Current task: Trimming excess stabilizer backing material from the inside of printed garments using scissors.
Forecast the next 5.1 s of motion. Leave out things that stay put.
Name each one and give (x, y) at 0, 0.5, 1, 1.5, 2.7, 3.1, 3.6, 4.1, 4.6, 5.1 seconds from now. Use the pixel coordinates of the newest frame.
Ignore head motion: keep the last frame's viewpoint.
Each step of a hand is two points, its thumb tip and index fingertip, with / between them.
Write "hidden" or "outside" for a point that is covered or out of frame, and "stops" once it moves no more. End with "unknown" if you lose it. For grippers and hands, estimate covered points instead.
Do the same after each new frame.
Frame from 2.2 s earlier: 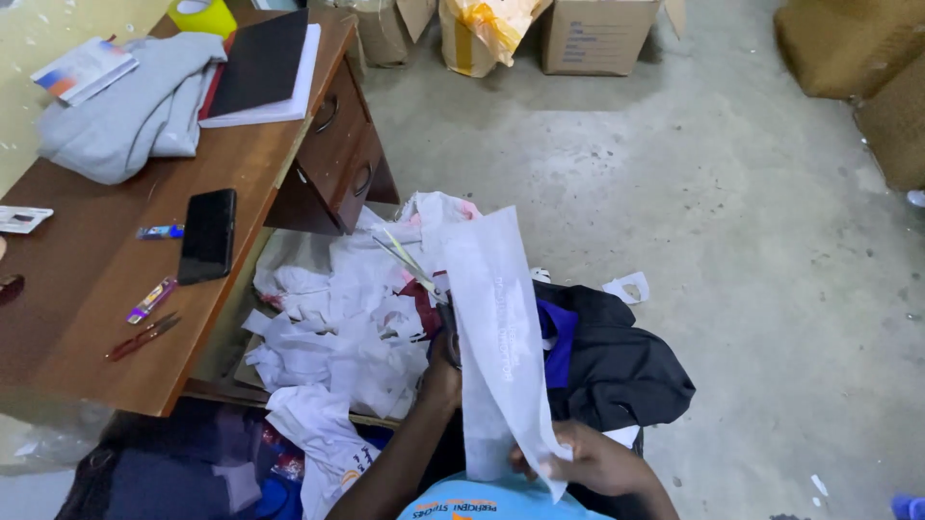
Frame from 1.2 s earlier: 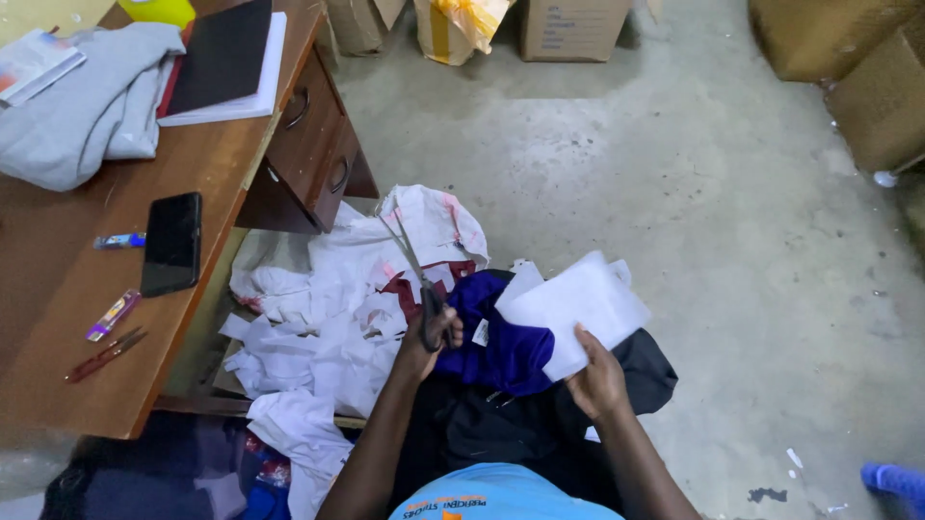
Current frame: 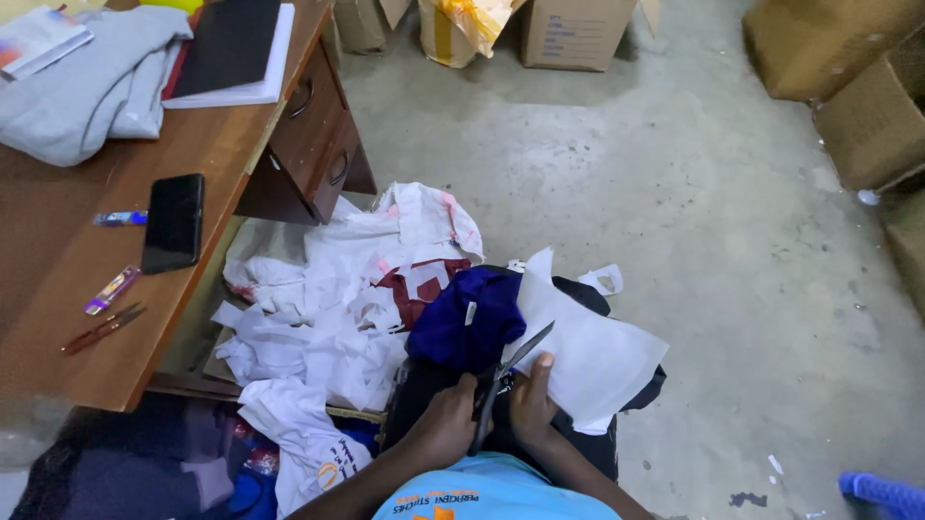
large black-handled scissors: (499, 376) (478, 376) (449, 395) (442, 414) (460, 408) (458, 391) (466, 376) (466, 388) (449, 402) (458, 360)
long white stabilizer backing sheet: (585, 351) (575, 340) (572, 372) (577, 355) (548, 370) (525, 362) (538, 391) (519, 399) (508, 398) (536, 389)
left hand: (486, 421)/(477, 408) (447, 411)/(444, 396) (396, 396)/(406, 374) (385, 433)/(398, 419) (439, 458)/(428, 449) (450, 437)/(443, 431) (423, 405)/(429, 382) (431, 435)/(430, 422) (430, 450)/(423, 443) (464, 406)/(457, 379)
right hand: (541, 358)/(547, 345) (532, 374)/(538, 351) (525, 370)/(526, 354) (543, 368)/(550, 379) (503, 395)/(541, 420) (480, 410)/(491, 424) (583, 413)/(544, 370) (515, 405)/(520, 410) (499, 421)/(499, 394) (527, 404)/(532, 365)

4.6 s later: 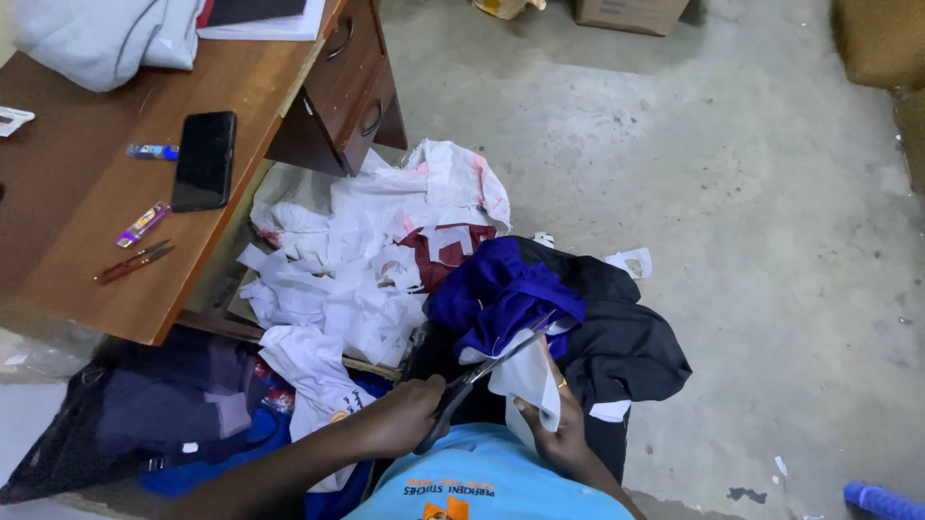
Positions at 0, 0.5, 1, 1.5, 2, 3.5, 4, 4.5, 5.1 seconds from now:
large black-handled scissors: (471, 378) (486, 338) (431, 293) (295, 250) (348, 256) (481, 389) (483, 380) (496, 371) (499, 330)
royal blue garment: (502, 298) (512, 291) (517, 286) (507, 316) (506, 301) (512, 290) (509, 288) stops
long white stabilizer backing sheet: (528, 378) (558, 372) (506, 326) (379, 242) hidden hidden hidden hidden hidden
left hand: (448, 423)/(441, 416) (487, 387)/(482, 357) (468, 340)/(455, 312) (323, 273)/(311, 275) (366, 284)/(349, 284) (453, 437)/(443, 438) (466, 429)/(458, 424) (495, 413)/(485, 409) (505, 372)/(506, 375)
right hand: (519, 404)/(522, 377) (550, 390)/(558, 350) (511, 323)/(504, 294) (481, 281)/(462, 277) (538, 247)/(544, 247) (573, 275)/(559, 274) (570, 284)/(560, 298) (551, 297)/(545, 299) (523, 321)/(518, 320)

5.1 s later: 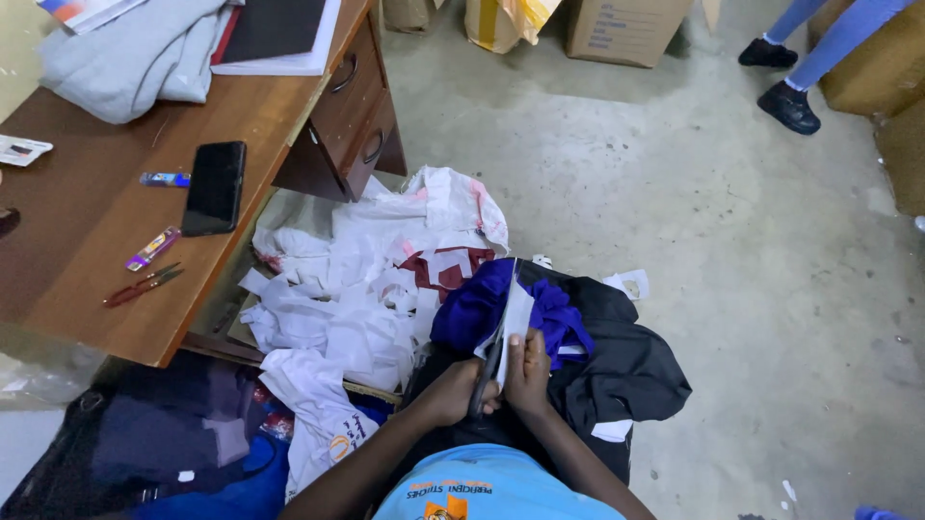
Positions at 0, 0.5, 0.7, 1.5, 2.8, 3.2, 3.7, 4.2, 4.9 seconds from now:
large black-handled scissors: (494, 347) (462, 301) (439, 298) (425, 261) (511, 308) (444, 262) (494, 299) (468, 283) (479, 295)
royal blue garment: (499, 311) (529, 315) (539, 315) (484, 353) (504, 358) (501, 358) (507, 346) (514, 360) (490, 351)
white backing piece with orange logo: hidden hidden hidden hidden (554, 381) (498, 334) (525, 293) (550, 330) (543, 329)
left hand: (501, 388)/(502, 391) (482, 341)/(472, 320) (464, 332)/(451, 319) (454, 295)/(439, 284) (543, 372)/(536, 334) (463, 295)/(458, 282) (517, 356)/(519, 340) (505, 317)/(509, 316) (509, 333)/(501, 327)
right hand: (518, 337)/(514, 337) (497, 348)/(491, 346) (490, 349)/(482, 354) (535, 313)/(534, 299) (529, 340)/(526, 308) (560, 306)/(535, 297) (552, 317)/(537, 313) (554, 374)/(540, 359) (517, 366)/(535, 347)

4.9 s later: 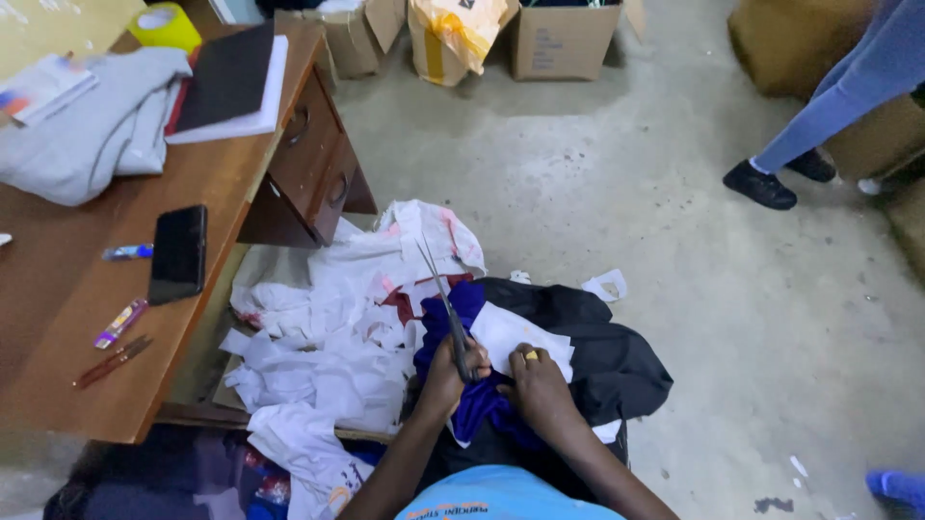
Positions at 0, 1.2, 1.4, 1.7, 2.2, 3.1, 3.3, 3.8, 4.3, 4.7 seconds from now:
large black-handled scissors: (451, 315) (477, 334) (475, 361) (457, 438) (464, 418) (469, 422) (467, 422) (466, 410) (466, 419) (459, 413)
royal blue garment: (470, 368) (495, 349) (482, 338) (470, 336) (473, 339) (467, 332) stops
white backing piece with orange logo: (517, 338) (551, 363) (543, 342) (532, 314) (535, 324) (533, 329) (533, 329) (520, 327) (526, 323) (514, 328)
left hand: (485, 347)/(477, 343) (504, 363)/(490, 349) (481, 398)/(464, 394) (444, 484)/(422, 488) (453, 465)/(440, 477) (461, 470)/(447, 466) (453, 476)/(437, 471) (464, 461)/(454, 457) (446, 454)/(445, 456) (452, 457)/(438, 477)
right hand: (499, 379)/(513, 357) (557, 358)/(552, 349) (552, 336)/(541, 336) (538, 307)/(533, 301) (544, 307)/(538, 307) (534, 325)/(526, 320) (535, 322)/(529, 337) (514, 327)/(515, 327) (530, 325)/(527, 324) (516, 331)/(514, 333)

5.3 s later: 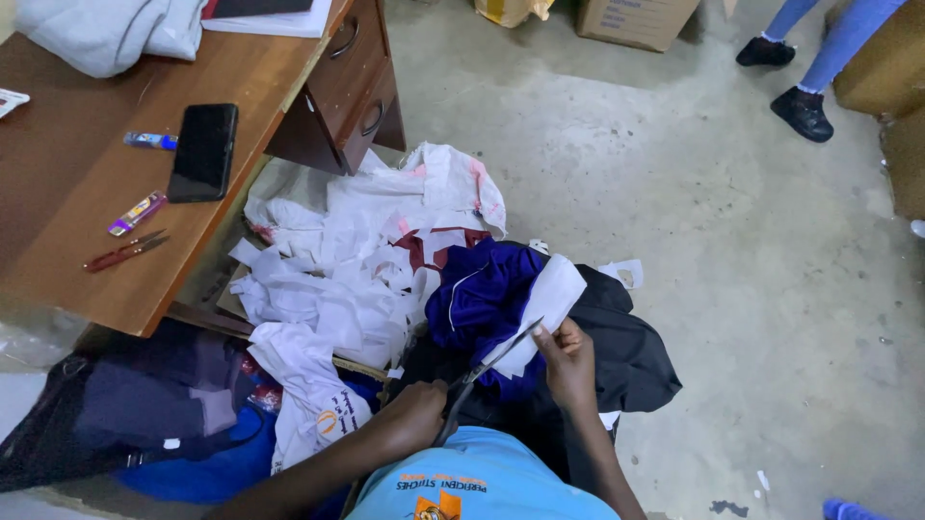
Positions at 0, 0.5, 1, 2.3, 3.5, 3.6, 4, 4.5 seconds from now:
large black-handled scissors: (471, 378) (470, 379) (477, 382) (485, 345) (422, 251) (472, 244) (524, 244) (456, 287)
royal blue garment: (486, 300) (483, 303) (483, 302) (482, 293) (480, 314) (487, 313) (510, 332) (520, 332)
white backing piece with orange logo: (539, 311) (528, 323) (526, 329) (503, 341) (510, 325) (511, 326) (550, 318) (526, 289)
left hand: (452, 424)/(438, 439) (458, 427)/(446, 439) (466, 424)/(456, 433) (489, 384)/(479, 382) (438, 274)/(423, 267) (482, 274)/(473, 258) (529, 286)/(526, 272) (497, 320)/(480, 306)
right hand: (530, 325)/(531, 330) (510, 341)/(514, 345) (506, 359)/(507, 354) (487, 386)/(493, 392) (515, 363)/(525, 358) (510, 361)/(512, 350) (580, 345)/(581, 343) (561, 272)/(560, 278)

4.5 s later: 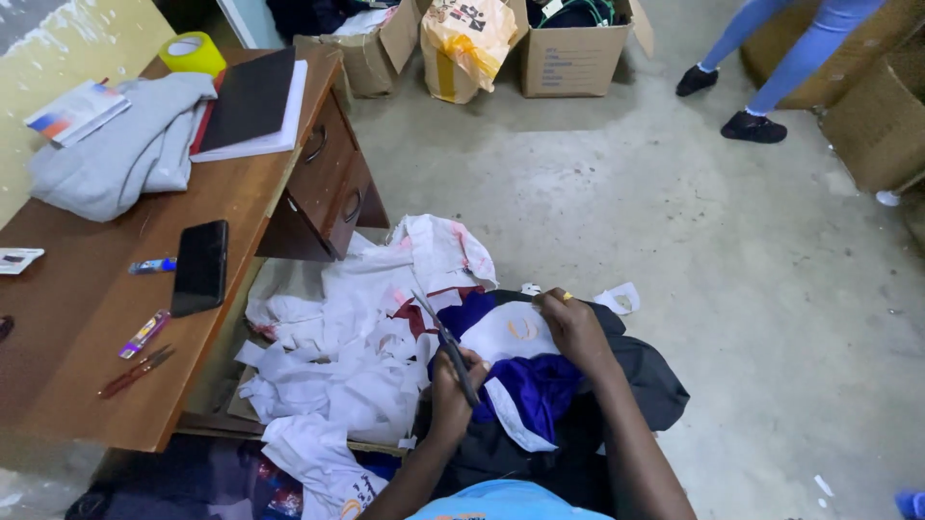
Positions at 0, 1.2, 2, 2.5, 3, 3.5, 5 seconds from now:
large black-handled scissors: (447, 342) (487, 324) (502, 414) (506, 407) (504, 402) (497, 403) (483, 406)
royal blue garment: (513, 373) (517, 354) (493, 358) (486, 358) stops
white backing piece with orange logo: (510, 331) (509, 318) (566, 324) (557, 342) (544, 352) (531, 358) (560, 370)
left hand: (490, 366)/(472, 356) (506, 360)/(494, 346) (483, 466)/(474, 459) (498, 451)/(488, 438) (500, 447)/(493, 432) (499, 445)/(495, 442) (437, 445)/(445, 429)
right hand: (538, 309)/(538, 314) (493, 380)/(499, 363) (560, 348)/(567, 326) (543, 369)/(544, 352) (530, 380)/(545, 416) (518, 390)/(522, 370) (550, 371)/(562, 379)

